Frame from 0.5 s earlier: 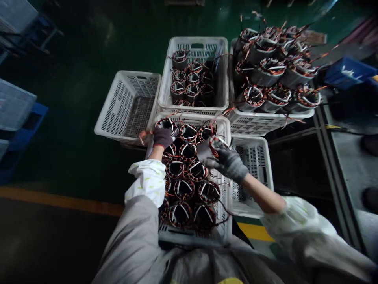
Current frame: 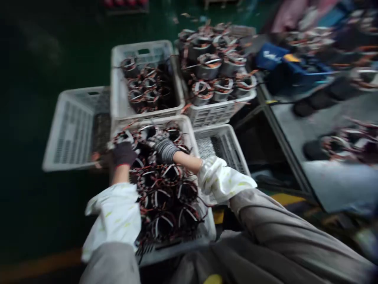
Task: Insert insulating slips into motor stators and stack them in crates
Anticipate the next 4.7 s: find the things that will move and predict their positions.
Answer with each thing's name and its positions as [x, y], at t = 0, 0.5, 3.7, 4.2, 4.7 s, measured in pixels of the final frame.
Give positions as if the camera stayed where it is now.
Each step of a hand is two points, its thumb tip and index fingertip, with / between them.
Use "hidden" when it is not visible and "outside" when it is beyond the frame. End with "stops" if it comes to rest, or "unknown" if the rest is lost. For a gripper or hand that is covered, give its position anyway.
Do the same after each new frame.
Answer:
copper-wound motor stator: [132, 141] [125, 139] stops
copper-wound motor stator: hidden [347, 141] [133, 165] [127, 168] hidden
copper-wound motor stator: hidden outside [176, 178] [161, 161] [161, 161]
right hand: [154, 161]/[149, 153] [307, 153]/[297, 155] [173, 191]/[180, 179] [174, 181]/[169, 177] outside

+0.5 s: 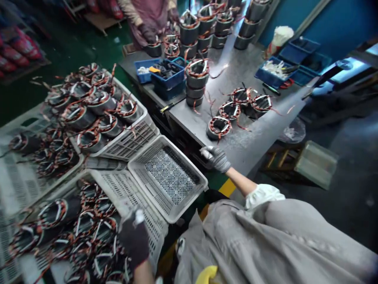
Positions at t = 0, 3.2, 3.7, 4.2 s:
copper-wound motor stator: [219, 128] [65, 253] outside hidden
copper-wound motor stator: [230, 113] [73, 265] [59, 253] [59, 253]
left hand: [149, 199]/[151, 198] [85, 243]/[80, 242] [121, 213]/[117, 209] [175, 174]/[176, 162]
right hand: [201, 151]/[199, 153] [87, 271]/[105, 245] [107, 245]/[104, 242] [245, 105]/[249, 101]

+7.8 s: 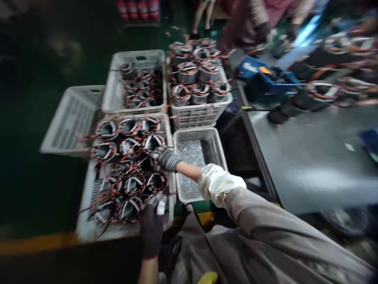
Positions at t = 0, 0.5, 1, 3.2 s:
left hand: [160, 204]/[160, 206] [237, 200]/[233, 200] [325, 207]/[312, 202] outside/[374, 157]

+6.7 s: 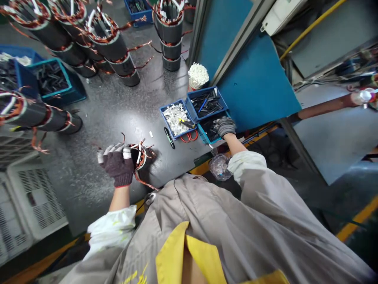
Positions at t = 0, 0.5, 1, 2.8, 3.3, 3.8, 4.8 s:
copper-wound motor stator: [136, 157] [138, 158] [139, 158] [140, 162] [120, 165] [102, 168] [102, 168]
copper-wound motor stator: hidden hidden hidden hidden [141, 157] [145, 155] [149, 160]
left hand: [128, 149]/[129, 147] [132, 153]/[132, 151] [133, 153]/[133, 150] [154, 161]/[148, 154] unknown

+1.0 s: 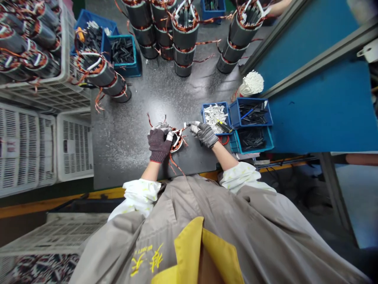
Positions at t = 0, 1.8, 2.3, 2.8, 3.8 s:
copper-wound motor stator: [173, 140] [174, 143] [154, 140] [137, 137] [137, 137]
left hand: [169, 133]/[169, 131] [186, 147]/[181, 140] unknown
right hand: [187, 127]/[185, 127] [191, 110]/[184, 117] [185, 146]/[183, 144] [195, 143]/[194, 145] [209, 140]/[212, 143]

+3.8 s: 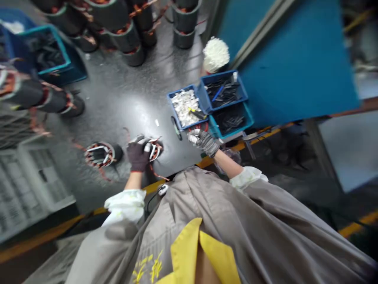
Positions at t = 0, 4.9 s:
copper-wound motor stator: [151, 150] [52, 198]
left hand: [147, 145]/[148, 141] [118, 150]/[111, 139]
right hand: [182, 136]/[187, 138] [162, 163]/[164, 164]

